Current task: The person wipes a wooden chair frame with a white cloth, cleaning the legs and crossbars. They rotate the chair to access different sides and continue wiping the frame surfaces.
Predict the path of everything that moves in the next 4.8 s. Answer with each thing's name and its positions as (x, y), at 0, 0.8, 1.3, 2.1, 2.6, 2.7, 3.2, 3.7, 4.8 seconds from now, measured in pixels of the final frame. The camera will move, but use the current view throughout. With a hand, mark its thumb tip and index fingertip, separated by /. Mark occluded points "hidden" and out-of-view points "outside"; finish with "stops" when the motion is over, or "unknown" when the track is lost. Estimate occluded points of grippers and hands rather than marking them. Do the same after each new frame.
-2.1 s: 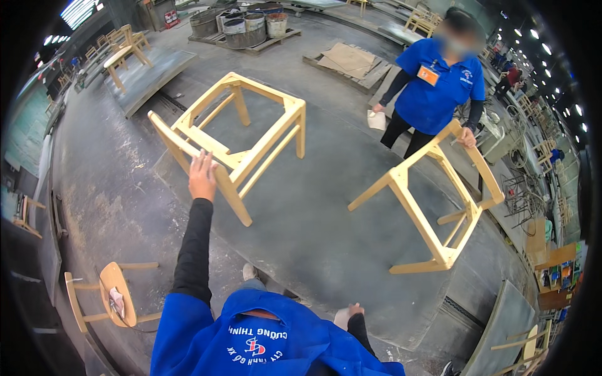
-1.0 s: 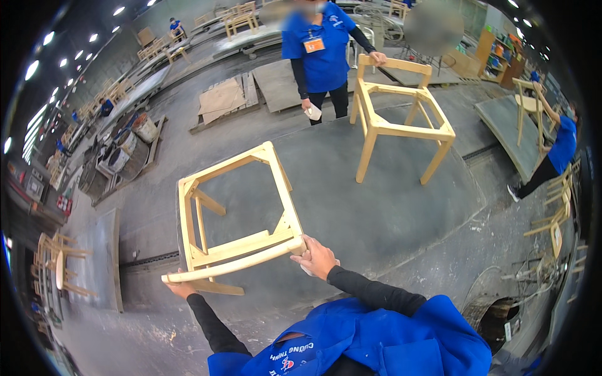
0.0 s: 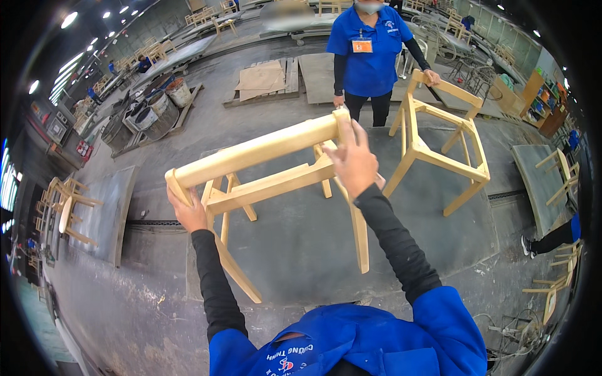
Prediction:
wooden chair frame: (268, 186) (265, 164) (269, 153) (273, 148) (271, 148) (271, 147) (273, 153) (269, 169) (274, 164)
white cloth: (378, 180) (359, 191) (339, 260) (307, 213) (357, 263) (357, 262) (359, 268) (347, 215) (346, 209)
left hand: (191, 187)/(166, 183) (210, 200)/(186, 193) (226, 223)/(209, 221) (228, 224)/(213, 224) (228, 222)/(219, 222) (228, 222)/(220, 223) (226, 227)/(214, 228) (198, 175)/(183, 174) (201, 175)/(186, 176)
right hand: (323, 148)/(340, 117) (348, 164)/(355, 139) (327, 237)/(331, 214) (307, 185)/(316, 161) (357, 230)/(369, 222) (356, 230)/(368, 222) (357, 234)/(370, 226) (345, 176)/(358, 164) (347, 180)/(361, 170)

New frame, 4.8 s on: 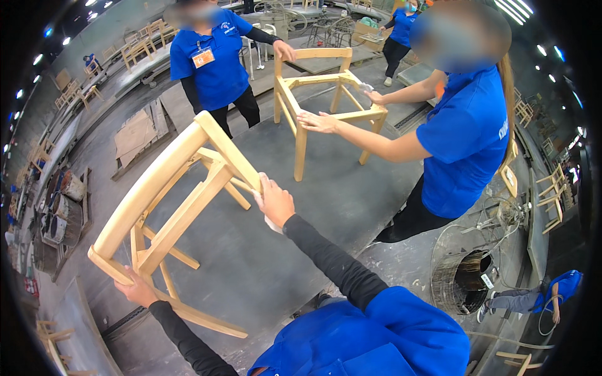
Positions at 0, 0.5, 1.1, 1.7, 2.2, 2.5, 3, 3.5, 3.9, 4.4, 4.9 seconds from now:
wooden chair frame: (181, 216) (181, 217) (182, 221) (177, 224) (176, 217) (180, 215) (183, 209) (182, 203) (178, 208) (181, 206) (186, 201)
white cloth: (270, 219) (272, 221) (238, 261) (200, 214) (254, 241) (218, 260) hidden hidden hidden hidden hidden
left hand: (126, 265)/(115, 273) (127, 266)/(116, 274) (119, 272)/(120, 264) (118, 267)/(123, 257) (117, 262)/(120, 255) (119, 263)/(122, 256) (120, 258)/(122, 255) (117, 257)/(119, 254) (116, 260)/(114, 254) (121, 253)/(120, 253) (128, 256)/(116, 255)
right hand: (255, 192)/(263, 175) (256, 191)/(263, 177) (196, 277)/(170, 269) (159, 204)/(133, 183) (255, 201)/(257, 173) (200, 232)/(183, 207) (317, 280)/(312, 271) (362, 308)/(362, 309) stops

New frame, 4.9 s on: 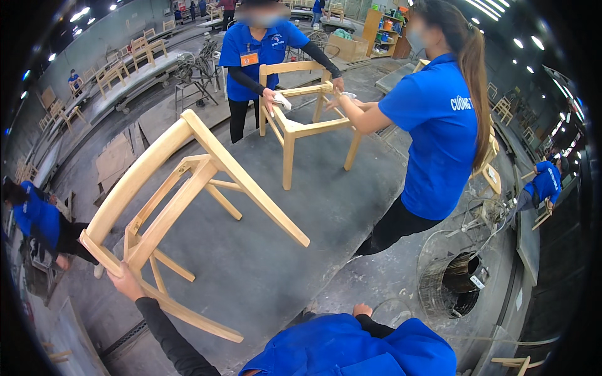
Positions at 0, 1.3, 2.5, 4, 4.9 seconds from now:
wooden chair frame: (179, 209) (197, 225) (215, 252) (225, 244) (223, 244)
left hand: (121, 261)/(109, 261) (146, 285)/(132, 288) (184, 327)/(183, 327) (190, 326)/(185, 326) (190, 327)/(188, 328)
right hand: (357, 309)/(356, 311) (353, 311)/(354, 311) (296, 281)/(305, 258) (303, 274)/(309, 254) (304, 273)/(310, 253)

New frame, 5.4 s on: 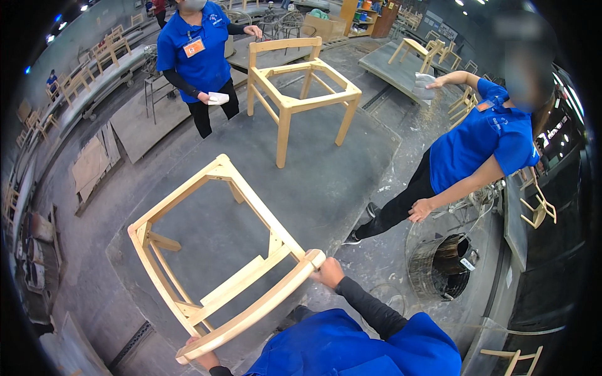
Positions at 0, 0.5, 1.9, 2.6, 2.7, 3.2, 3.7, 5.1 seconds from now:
wooden chair frame: (216, 258) (217, 251) (228, 238) stops
white cloth: (315, 276) (316, 269) (244, 362) (227, 357) (225, 358) outside outside hidden
left hand: (202, 337)/(194, 338) (203, 332)/(193, 332) (241, 368)/(228, 353) (207, 356)/(201, 348) (205, 356)/(198, 348) outside/(187, 366) outside unknown
right hand: (304, 272)/(309, 250) (306, 266)/(312, 251) (225, 333)/(224, 326) (227, 354)/(227, 344) (225, 358)/(226, 348) (210, 372)/(214, 365) outside outside

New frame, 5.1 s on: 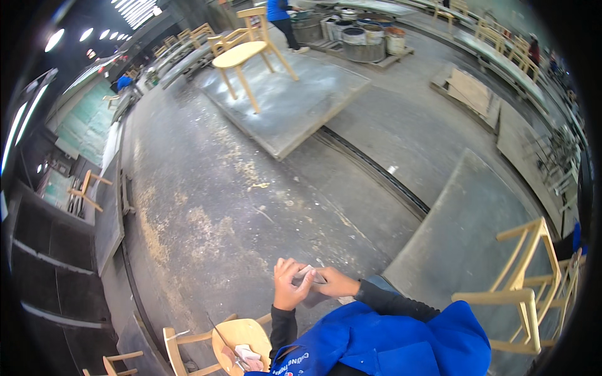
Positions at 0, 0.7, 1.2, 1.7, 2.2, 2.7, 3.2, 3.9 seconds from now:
white cloth: (309, 280) (217, 168) (178, 127) (173, 104) (186, 87) (205, 57) (220, 42) (222, 42)
left hand: (316, 271)/(308, 271) (209, 155)/(205, 161) (177, 116)/(175, 120) (172, 95)/(172, 97) (169, 125)/(168, 130) (170, 81)/(170, 82) (200, 56)/(201, 56) (214, 42)/(216, 40)
right hand: (309, 286)/(304, 278) (213, 175)/(214, 178) (177, 135)/(176, 140) (172, 106)/(174, 109) (182, 87)/(187, 88) (205, 53)/(208, 55) (221, 37)/(224, 38) (223, 37)/(225, 39)

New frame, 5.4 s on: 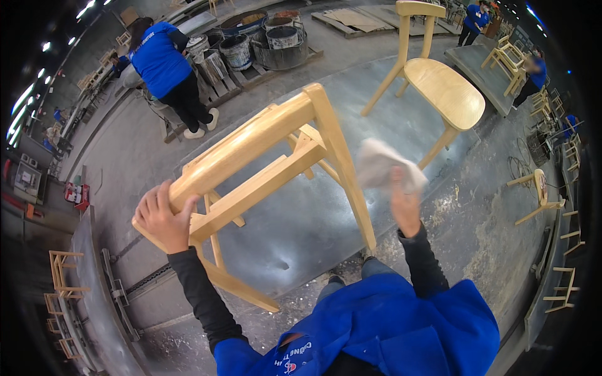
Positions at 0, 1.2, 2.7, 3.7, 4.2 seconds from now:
white cloth: (386, 166) (334, 146) (318, 168) (376, 215) (379, 234)
wooden chair frame: (259, 183) (267, 167) (240, 157) (246, 165) (247, 162)
left hand: (193, 191)/(169, 181) (260, 91)/(255, 106) (224, 58)/(214, 69) (228, 60)/(215, 71) (230, 60)/(218, 73)
right hand: (387, 166)/(381, 154) (329, 150)/(324, 121) (330, 181)/(325, 158) (355, 201)/(348, 207) (374, 229)/(372, 230)

